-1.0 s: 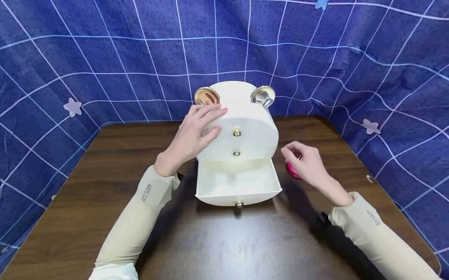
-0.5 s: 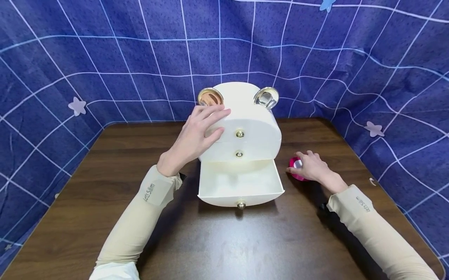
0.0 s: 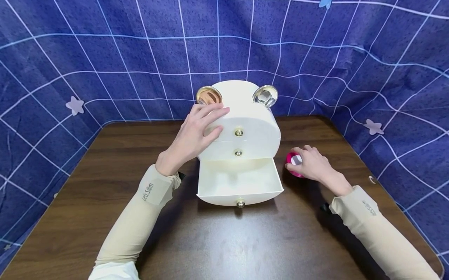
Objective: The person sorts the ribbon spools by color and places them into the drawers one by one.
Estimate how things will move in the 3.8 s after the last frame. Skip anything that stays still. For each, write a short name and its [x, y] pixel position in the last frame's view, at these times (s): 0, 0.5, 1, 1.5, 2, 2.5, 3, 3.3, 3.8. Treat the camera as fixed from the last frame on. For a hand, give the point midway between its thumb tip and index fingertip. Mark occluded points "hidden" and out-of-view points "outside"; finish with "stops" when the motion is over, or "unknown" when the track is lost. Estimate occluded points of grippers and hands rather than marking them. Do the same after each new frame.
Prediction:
pink ribbon spool: [295, 163] [290, 161] [278, 165] [258, 168] [243, 174] [236, 185] [238, 181] stops
right hand: [284, 159] [278, 156] [266, 160] [246, 166] [232, 172] [235, 184] [230, 212] [231, 207] [230, 195]

